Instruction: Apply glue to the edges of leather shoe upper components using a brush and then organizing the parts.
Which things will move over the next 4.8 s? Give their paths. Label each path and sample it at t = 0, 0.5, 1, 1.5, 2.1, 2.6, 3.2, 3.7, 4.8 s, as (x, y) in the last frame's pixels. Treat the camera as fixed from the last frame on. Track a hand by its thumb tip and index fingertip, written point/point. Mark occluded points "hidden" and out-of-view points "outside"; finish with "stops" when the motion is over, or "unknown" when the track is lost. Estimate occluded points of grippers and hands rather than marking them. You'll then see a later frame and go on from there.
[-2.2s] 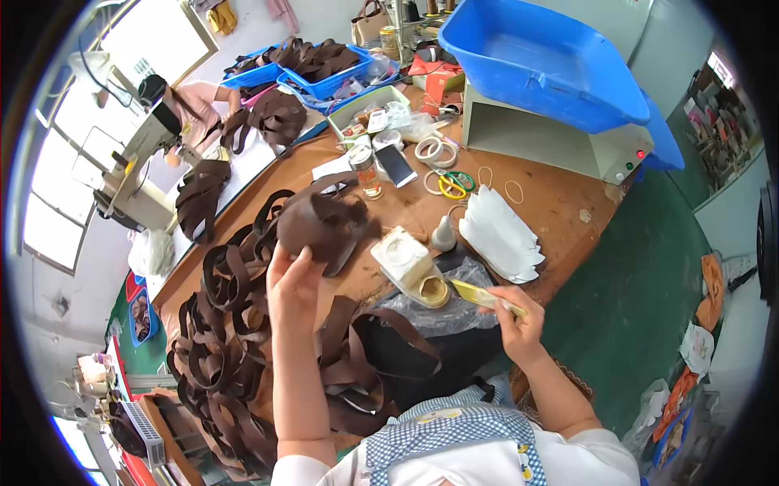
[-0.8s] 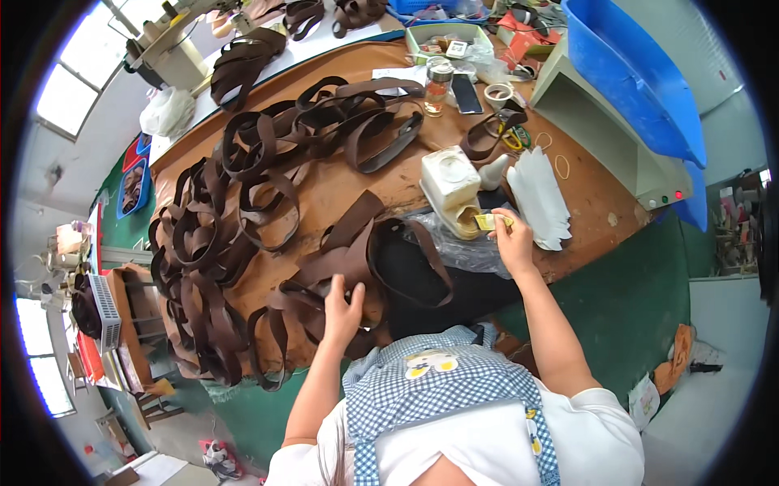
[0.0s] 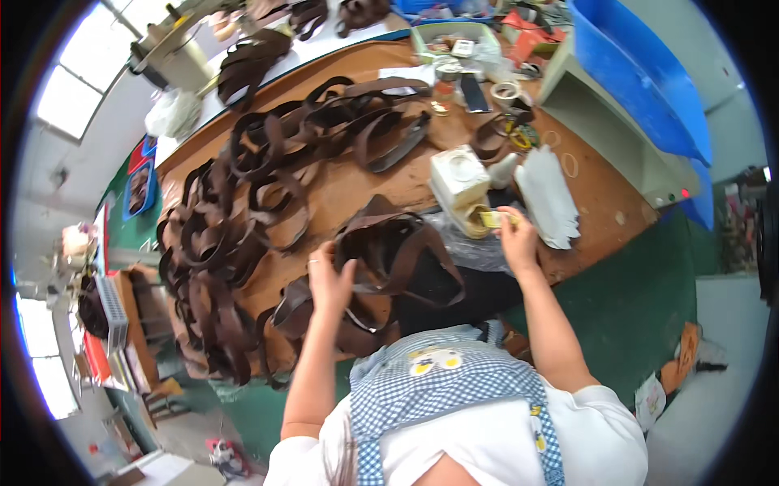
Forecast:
yellow glue brush: (495, 219) (504, 228) (491, 205) (428, 190) (406, 244) (460, 254) (440, 239) (424, 221) (459, 257)
brown leather loop: (380, 253) (384, 262) (314, 206) (322, 201) (330, 222) (353, 241) (339, 233) (342, 236) (333, 235)
left hand: (357, 265)/(338, 246) (353, 264)/(341, 252) (334, 251)/(315, 214) (356, 250)/(351, 225) (340, 238)/(328, 204) (312, 232)/(324, 215) (332, 238)/(325, 202) (337, 240)/(337, 210) (319, 240)/(317, 215)
right hand: (504, 216)/(501, 211) (508, 224)/(506, 219) (520, 195)/(509, 189) (449, 179)/(430, 169) (422, 246)/(411, 229) (475, 255)/(463, 244) (466, 235)/(447, 222) (445, 214)/(426, 206) (479, 255)/(463, 246)

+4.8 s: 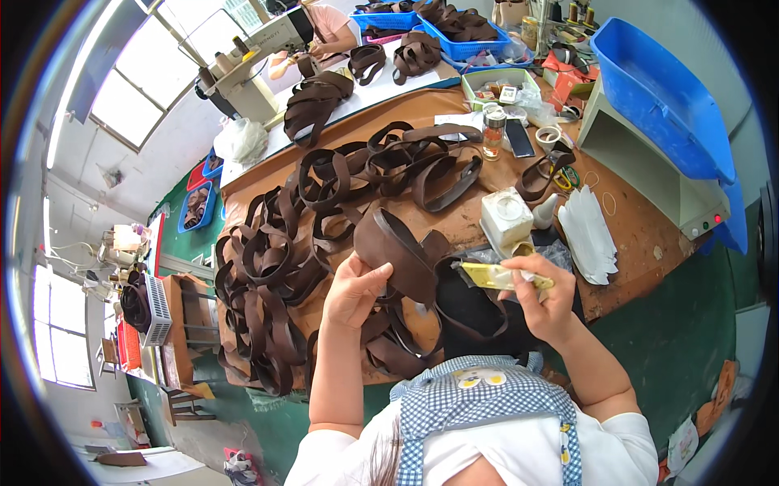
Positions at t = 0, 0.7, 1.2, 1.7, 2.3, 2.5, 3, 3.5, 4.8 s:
yellow glue brush: (502, 277) (443, 276) (562, 277) (668, 343) (606, 284) (563, 270) (527, 251) (543, 260) (517, 253)
brown leather loop: (397, 255) (396, 271) (444, 262) (623, 215) (609, 237) stops
brown leather loop: (472, 304) (472, 304) (472, 304) (472, 304) (472, 304) (472, 304) (475, 298) (480, 279) (416, 234)
left hand: (383, 261)/(382, 240) (388, 263)/(392, 245) (418, 254)/(423, 243) (602, 227)/(600, 220) (532, 294)/(532, 290) (450, 302)/(451, 294) (466, 280)/(472, 270) (451, 291)/(467, 268) (420, 276)/(407, 246)
right hand: (518, 275)/(505, 268) (475, 291)/(456, 279) (583, 280)/(575, 269) (681, 349)/(678, 342) (621, 279)/(614, 275) (571, 266)/(565, 262) (534, 249)/(532, 244) (547, 255)/(545, 251) (535, 242)/(523, 243)

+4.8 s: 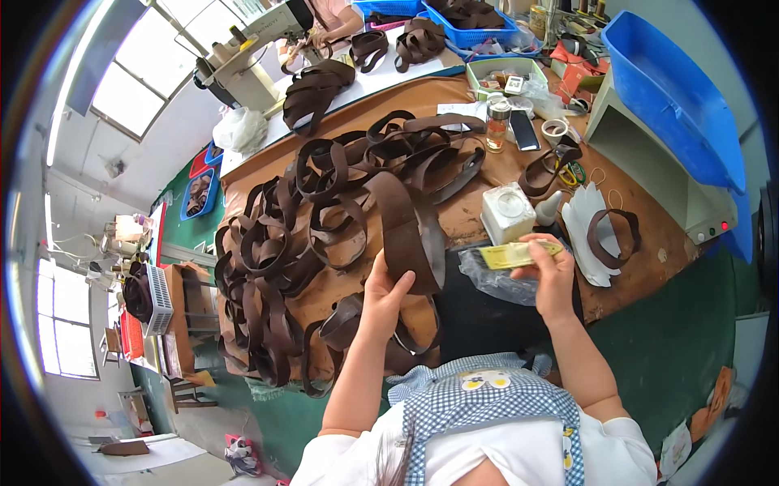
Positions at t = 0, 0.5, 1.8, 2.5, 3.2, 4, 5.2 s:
yellow glue brush: (516, 254) (467, 239) (511, 253) (487, 288) (504, 265) (467, 267) (671, 353)
brown leather loop: (408, 233) (411, 239) (423, 247) (417, 258) (412, 261) (417, 266) (642, 244)
left hand: (414, 274)/(402, 242) (422, 270)/(404, 237) (422, 266)/(409, 227) (389, 248)/(399, 234) (418, 272)/(412, 244) (420, 268)/(418, 248) (616, 259)/(621, 242)
right hand: (535, 243)/(522, 243) (482, 233)/(471, 226) (534, 251)/(521, 240) (501, 292)/(494, 277) (520, 261)/(509, 252) (481, 268)/(471, 254) (680, 364)/(679, 357)

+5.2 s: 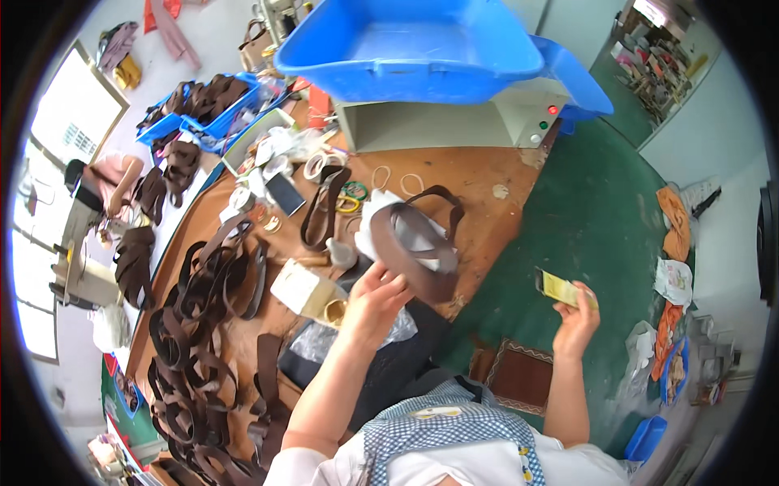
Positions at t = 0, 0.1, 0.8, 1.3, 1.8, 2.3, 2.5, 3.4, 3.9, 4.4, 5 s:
yellow glue brush: (564, 289) (585, 304) (559, 305) (381, 338) (460, 265) (389, 300) (381, 305) (367, 310) (340, 308) (365, 314) (255, 371)
brown leather loop: (414, 252) (464, 209) (490, 199) stops
brown leather loop: hidden hidden (270, 370) (270, 370) (270, 370) (270, 370) (270, 370) (274, 351) (284, 372) (271, 379) (246, 371)
left hand: (400, 282)/(402, 255) (452, 239)/(450, 217) (494, 281)/(497, 276) (305, 398)/(306, 390) (327, 402)/(330, 395) (284, 394)/(288, 394) (288, 385)/(295, 384) (275, 334)/(267, 335) (328, 410)/(314, 396) (297, 396)/(285, 386) (289, 402)/(260, 384)
right hand: (583, 291)/(577, 283) (602, 305)/(597, 298) (576, 302)/(570, 297) (393, 316)/(386, 323) (466, 252)/(457, 250) (390, 280)/(386, 285) (382, 287)/(380, 292) (368, 297)/(367, 297) (342, 308)/(340, 303) (367, 310)/(366, 307) (256, 361)/(252, 357)

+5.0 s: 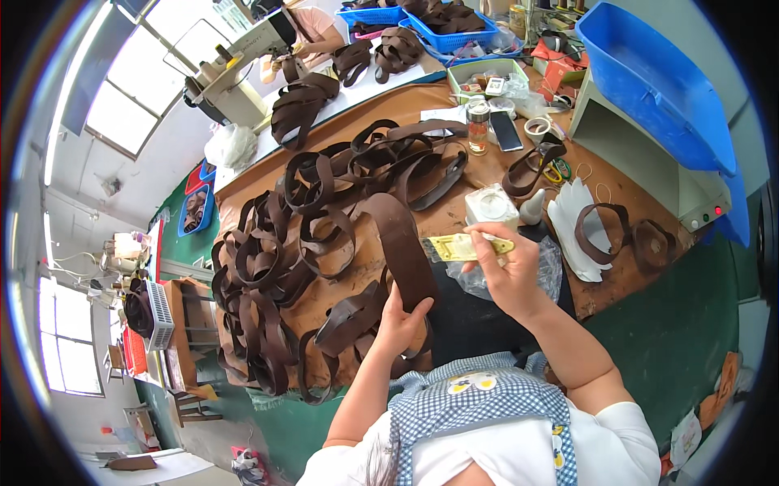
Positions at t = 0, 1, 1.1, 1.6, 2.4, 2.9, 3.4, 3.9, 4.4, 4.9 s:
yellow glue brush: (465, 247) (492, 281) (500, 268) (455, 252) (497, 289) (480, 276) (445, 287) (484, 286) (536, 268) (546, 265)
brown leather loop: (399, 249) (411, 267) (395, 264) (408, 280) (403, 284) (417, 299) (415, 295) (405, 280) (366, 150) (366, 150)
left hand: (430, 300)/(411, 268) (389, 274)/(396, 260) (398, 277)/(400, 260) (414, 288)/(410, 260) (401, 290)/(404, 264) (404, 288)/(406, 269) (402, 279)/(397, 257) (390, 269)/(388, 250) (350, 165)/(341, 154) (369, 180)/(375, 180)
right hand: (479, 237)/(470, 233) (498, 281)/(493, 273) (510, 265)/(503, 260) (467, 246)/(460, 240) (504, 287)/(499, 279) (492, 271)/(483, 265) (463, 293)/(449, 282) (494, 288)/(487, 284) (545, 260)/(537, 260) (555, 256)/(548, 257)

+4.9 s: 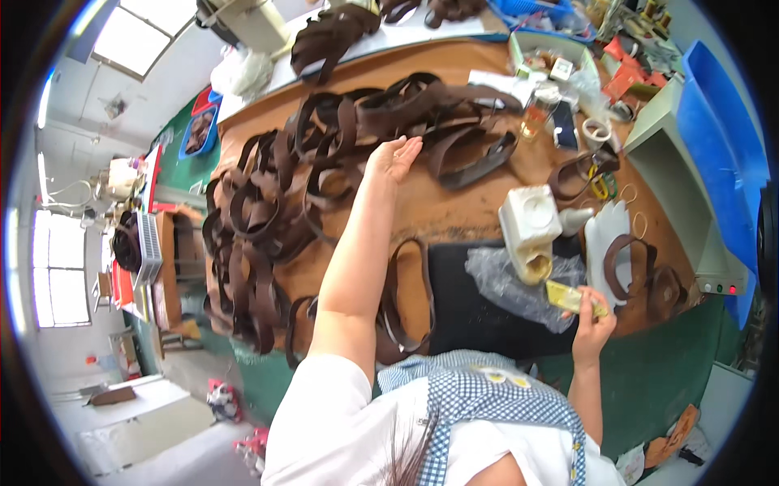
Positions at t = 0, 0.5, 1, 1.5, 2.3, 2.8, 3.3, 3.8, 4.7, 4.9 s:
yellow glue brush: (572, 299) (543, 290) (554, 272) (543, 259) (504, 278) (480, 322) (489, 289) (496, 324) (489, 275) (526, 273)
brown leather loop: (410, 298) (410, 298) (424, 284) (435, 287) (425, 253) (424, 275) (431, 271) (423, 283) (423, 283) (416, 285)
left hand: (393, 141)/(399, 140) (397, 315)/(392, 309) (436, 299)/(433, 283) (432, 306)/(424, 270) (438, 299)/(427, 262) (427, 290)/(418, 254) (436, 288)/(425, 249) (406, 273)/(408, 250) (419, 305)/(413, 263) (412, 308)/(410, 261)
right hand: (584, 293)/(576, 290) (553, 284)/(547, 281) (561, 269)/(560, 266) (545, 258)/(545, 254) (520, 271)/(510, 263) (489, 319)/(484, 311) (501, 288)/(497, 278) (505, 329)/(501, 319) (495, 281)/(491, 270) (534, 271)/(532, 262)

